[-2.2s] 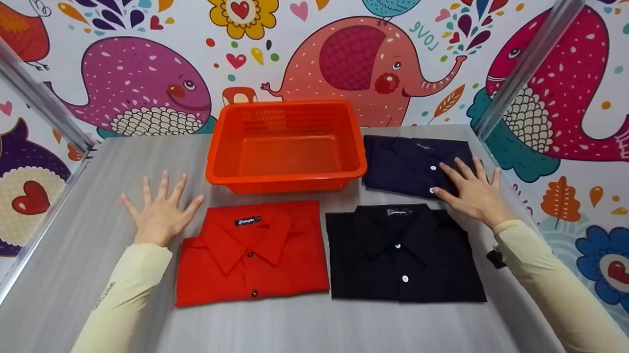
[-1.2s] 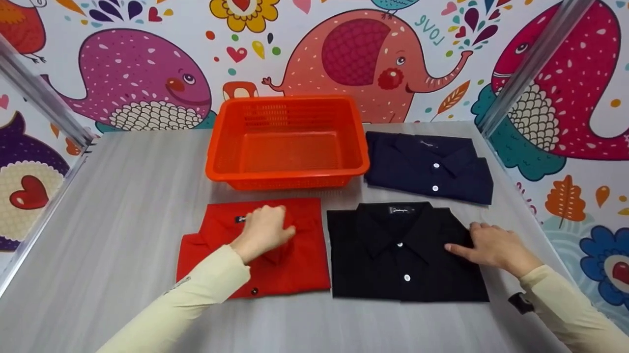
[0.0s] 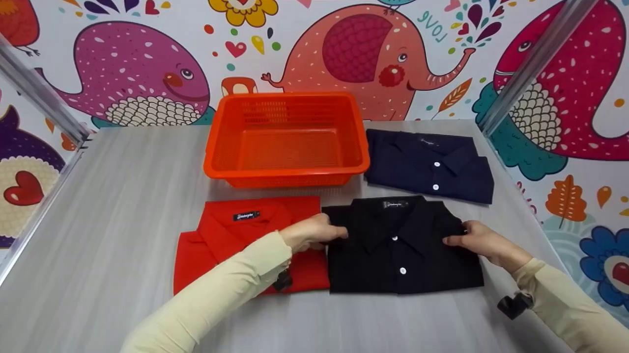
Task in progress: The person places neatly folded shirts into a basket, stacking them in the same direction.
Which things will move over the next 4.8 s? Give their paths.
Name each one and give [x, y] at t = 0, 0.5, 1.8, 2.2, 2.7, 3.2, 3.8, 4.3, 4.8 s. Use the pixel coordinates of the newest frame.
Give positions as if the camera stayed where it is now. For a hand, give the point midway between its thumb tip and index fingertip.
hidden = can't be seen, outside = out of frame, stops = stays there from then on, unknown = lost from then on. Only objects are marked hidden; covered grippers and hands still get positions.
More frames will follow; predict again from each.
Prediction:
folded black shirt: [401, 247] [398, 245] [376, 234] [367, 235] [354, 215] [340, 189] [328, 163] [320, 135] [303, 116]
left hand: [340, 238] [338, 233] [309, 217] [297, 215] [288, 197] [273, 171] [262, 147] [256, 116] [245, 99]
right hand: [449, 241] [436, 234] [426, 217] [420, 222] [412, 204] [402, 177] [390, 148] [380, 118] [360, 98]

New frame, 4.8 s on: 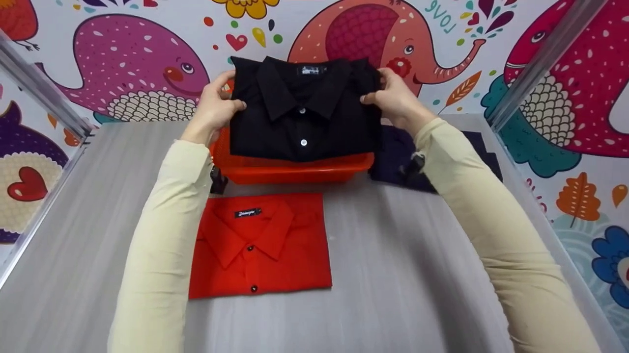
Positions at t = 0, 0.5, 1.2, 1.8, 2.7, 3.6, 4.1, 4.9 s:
folded black shirt: [305, 111] [294, 115] [291, 144] stops
left hand: [245, 94] [235, 94] [231, 118] [221, 130] [191, 182] [196, 227] [193, 240] [197, 237]
right hand: [364, 92] [352, 91] [353, 113] [366, 121] [393, 158] [367, 208] [339, 226] [317, 230]

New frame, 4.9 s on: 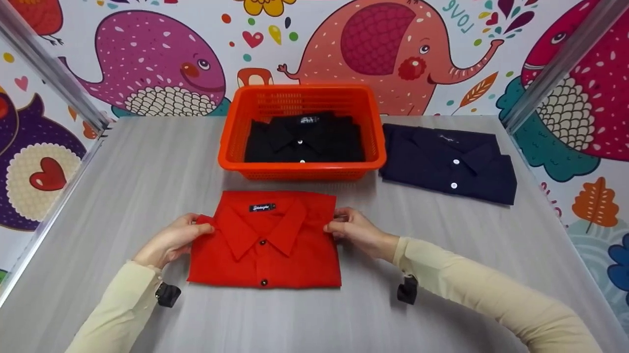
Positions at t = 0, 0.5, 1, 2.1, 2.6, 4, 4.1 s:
folded red shirt: [266, 241] [268, 248] [278, 247] [304, 242] [314, 229] [328, 173] [327, 171]
left hand: [209, 230] [224, 239] [231, 244] [259, 238] [268, 226] [268, 169] [267, 165]
right hand: [328, 227] [315, 244] [326, 238] [351, 232] [371, 219] [396, 165] [395, 162]

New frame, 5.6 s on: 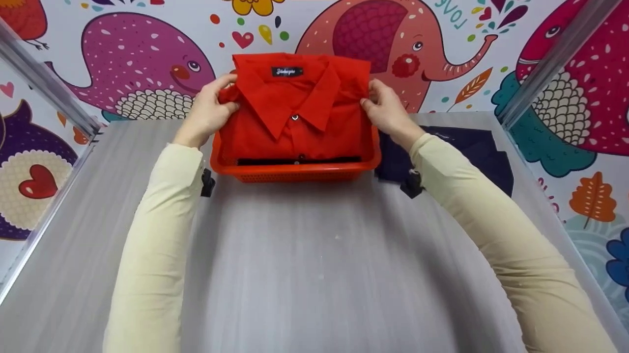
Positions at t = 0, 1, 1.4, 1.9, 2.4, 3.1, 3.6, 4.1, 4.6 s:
folded red shirt: [297, 111] [289, 141] stops
left hand: [242, 97] [231, 133] [229, 140] [245, 151] [286, 176] [311, 205] [340, 207] [361, 200] [375, 188]
right hand: [361, 101] [375, 111] [387, 127] [413, 144] [426, 160] [462, 174] [482, 182] [501, 178] [506, 178]

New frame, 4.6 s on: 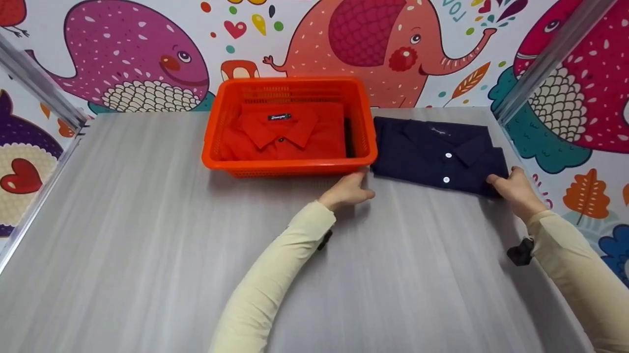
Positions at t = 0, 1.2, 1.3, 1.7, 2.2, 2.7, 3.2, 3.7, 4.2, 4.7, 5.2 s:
folded navy shirt: [438, 156] [442, 179] [443, 180] [442, 188] [444, 198] [441, 208] [432, 222] [414, 228] [396, 227] [375, 212] [354, 187]
left hand: [370, 184] [380, 193] [381, 193] [379, 187] [377, 194] [377, 184] [362, 202] [344, 212] [330, 209] [302, 196] [279, 173]

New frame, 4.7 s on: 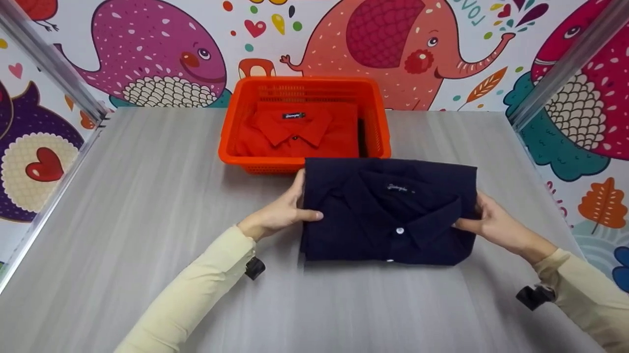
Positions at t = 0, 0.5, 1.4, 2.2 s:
folded navy shirt: [388, 212] [367, 186] [341, 128] [320, 106]
left hand: [314, 193] [294, 170] [271, 109] [252, 86]
right hand: [447, 207] [428, 178] [403, 122] [379, 96]

